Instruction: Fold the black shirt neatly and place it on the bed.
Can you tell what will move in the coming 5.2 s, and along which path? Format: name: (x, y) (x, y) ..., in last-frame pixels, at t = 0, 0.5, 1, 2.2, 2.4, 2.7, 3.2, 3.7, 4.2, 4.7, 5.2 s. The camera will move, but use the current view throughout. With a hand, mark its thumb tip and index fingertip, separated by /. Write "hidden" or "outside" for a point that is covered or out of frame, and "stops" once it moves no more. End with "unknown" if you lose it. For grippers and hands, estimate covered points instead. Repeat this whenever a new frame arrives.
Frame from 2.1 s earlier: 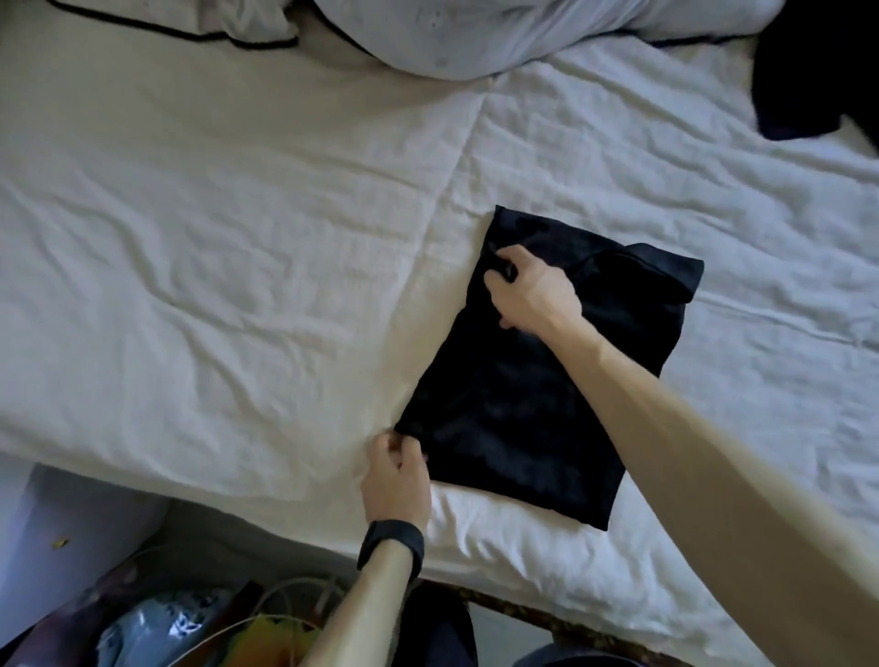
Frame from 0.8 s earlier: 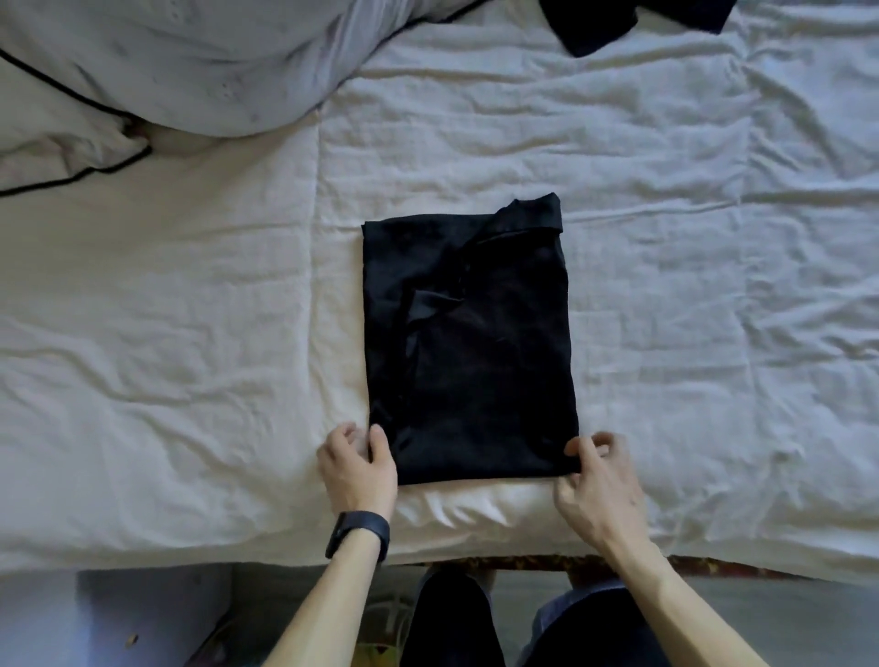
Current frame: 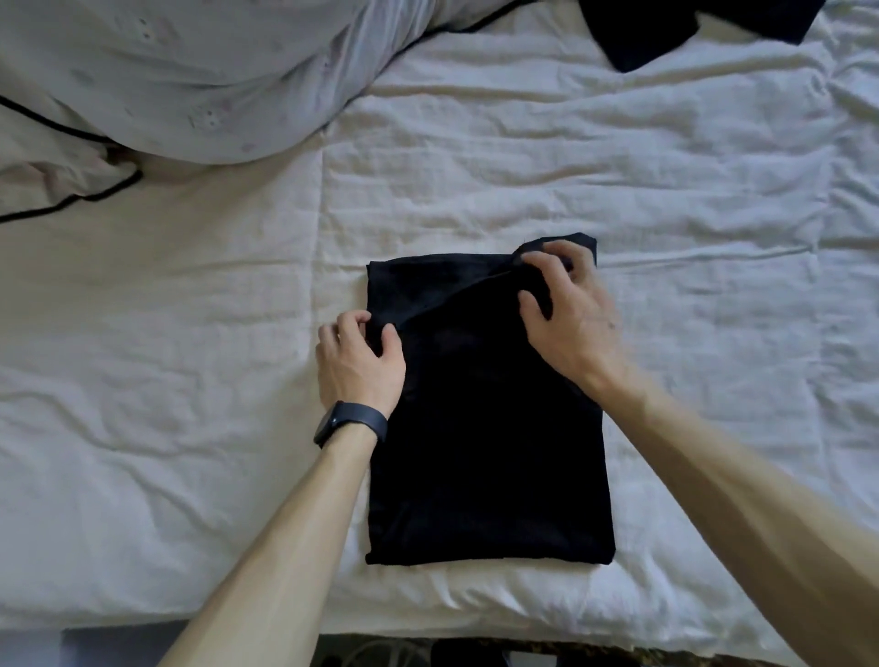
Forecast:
black shirt: (485, 406) (485, 405) (489, 397) (499, 459) (518, 551) (519, 643) outside (511, 552) (508, 528) stops
left hand: (387, 327)/(366, 318) (386, 264)/(376, 268) (395, 333)/(365, 342) (397, 568)/(397, 572) (407, 660)/(406, 660) outside outside (405, 480)/(397, 482) (408, 449)/(393, 460) (468, 445)/(460, 444) (523, 541)/(525, 481)
right hand: (524, 296)/(527, 258) (581, 265)/(587, 268) (583, 419)/(606, 416) (618, 561)/(606, 570) outside outside outside (632, 482)/(632, 492) (613, 447)/(621, 458) (597, 449)/(593, 451) (562, 494)/(574, 447)

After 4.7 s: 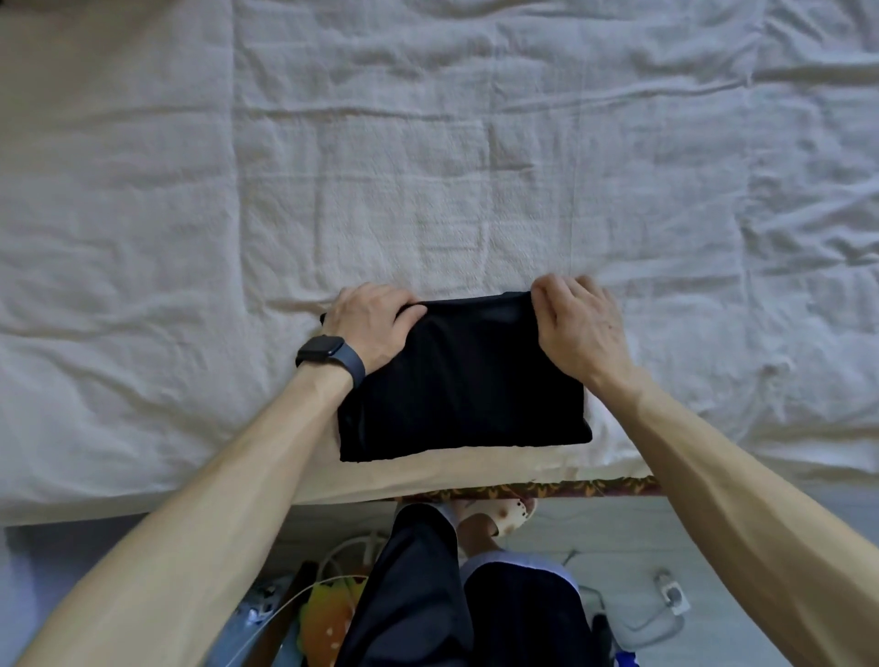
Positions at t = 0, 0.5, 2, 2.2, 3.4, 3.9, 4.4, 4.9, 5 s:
black shirt: (464, 375) (459, 372) (468, 371) (488, 362) hidden hidden hidden hidden hidden
left hand: (418, 299)/(411, 305) (476, 386)/(475, 330) (368, 340)/(354, 318) (376, 334)/(359, 309) unknown
right hand: (544, 292)/(540, 298) (512, 338)/(522, 294) (563, 329)/(561, 307) (604, 332)/(609, 308) unknown

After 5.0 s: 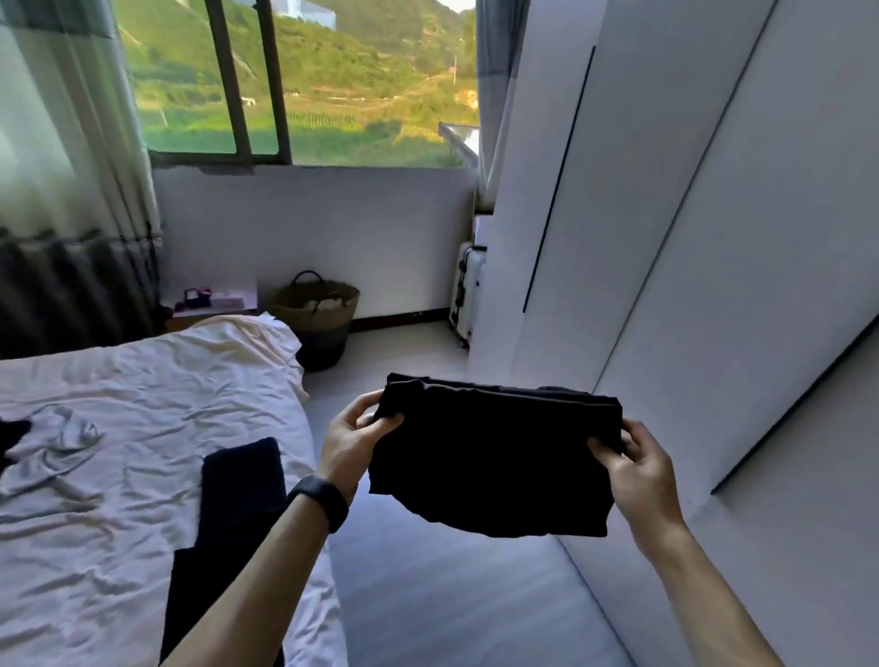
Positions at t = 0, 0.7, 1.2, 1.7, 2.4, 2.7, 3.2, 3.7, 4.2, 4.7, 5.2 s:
black shirt: (496, 455) (396, 417) (292, 421) (243, 446) (242, 487) stops
left hand: (399, 417)/(399, 396) (333, 448)/(317, 440) (253, 469)/(240, 474) (229, 486)/(214, 491) (210, 541)/(197, 562) (270, 477)/(226, 488) (287, 528)/(242, 504) (201, 524)/(194, 533) (216, 494)/(189, 501) (237, 508)/(207, 518) (224, 494)/(194, 496)
right hand: (592, 434)/(593, 420) (425, 365)/(416, 356) (303, 372)/(291, 369) (235, 407)/(224, 410) (222, 452)/(215, 453) (219, 448)/(214, 443) (251, 444)/(252, 440) (204, 457)/(201, 462) (215, 454)/(198, 453) (234, 473)/(213, 472) (226, 444)/(211, 448)

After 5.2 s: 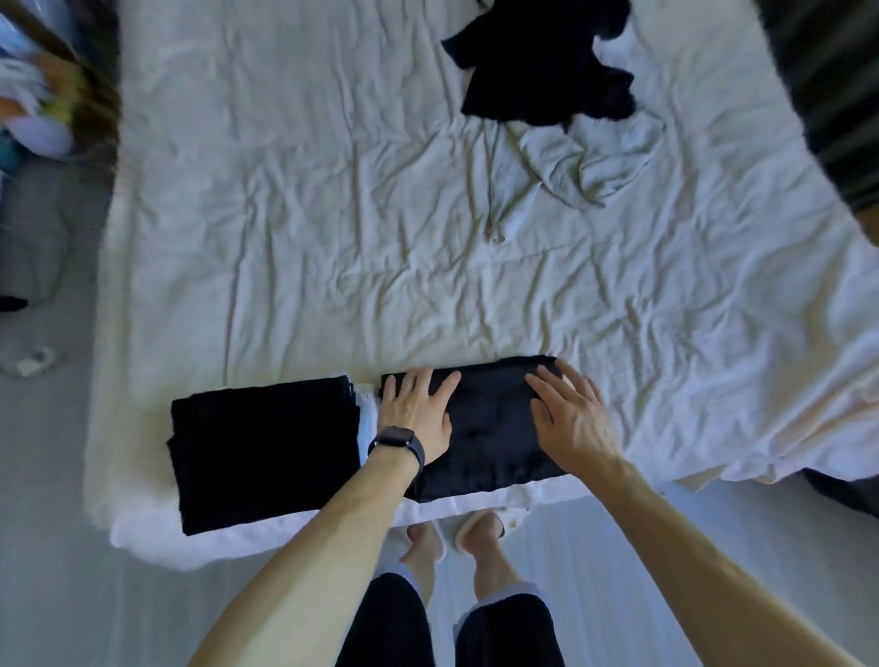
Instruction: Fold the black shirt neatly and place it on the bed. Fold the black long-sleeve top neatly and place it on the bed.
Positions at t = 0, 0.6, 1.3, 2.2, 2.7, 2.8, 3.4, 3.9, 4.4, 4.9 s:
left hand: (442, 413)/(450, 368) (264, 439)/(297, 387) unknown
right hand: (537, 403)/(534, 378) outside/(634, 617) unknown

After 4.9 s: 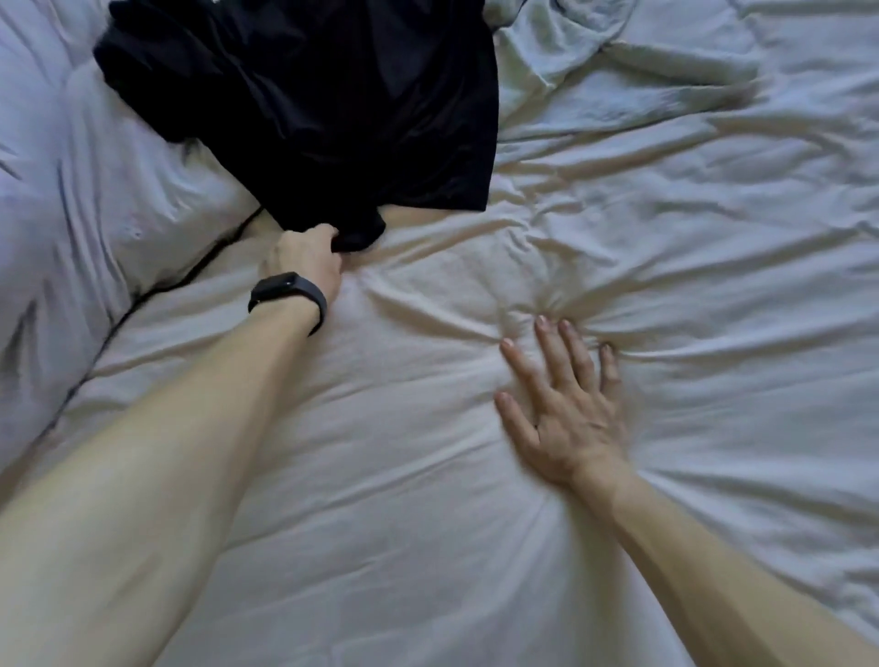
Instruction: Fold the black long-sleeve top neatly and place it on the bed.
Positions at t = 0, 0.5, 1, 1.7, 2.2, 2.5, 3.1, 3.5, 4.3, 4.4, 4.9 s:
black long-sleeve top: (330, 103) outside hidden hidden hidden hidden hidden hidden hidden hidden hidden
left hand: (336, 251)/(330, 233) (296, 517)/(319, 494) unknown
right hand: (505, 397)/(513, 341) (455, 369)/(473, 385) unknown

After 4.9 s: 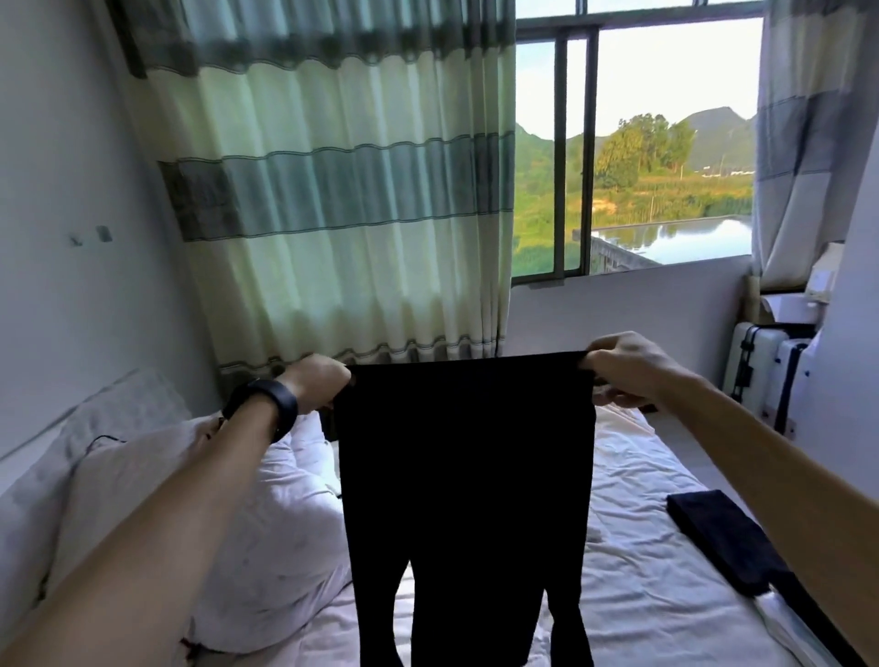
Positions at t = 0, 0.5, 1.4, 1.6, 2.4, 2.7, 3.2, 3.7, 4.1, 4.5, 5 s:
black long-sleeve top: (470, 502) (453, 536) (421, 622) (439, 662) outside outside outside outside outside outside outside
left hand: (351, 380)/(351, 390) (353, 404)/(351, 418) (309, 565)/(273, 569) (291, 563)/(284, 568) outside outside (473, 656)/outside outside/(397, 659) (361, 665)/outside outside outside
right hand: (578, 368)/(571, 375) (564, 415)/(568, 417) (583, 479)/(585, 482) (608, 498)/(603, 496) outside (777, 630)/(790, 656) (815, 509)/(829, 521) (800, 511)/(812, 522) (813, 529)/(819, 542) (740, 599)/(752, 614) (825, 570)/(853, 607)

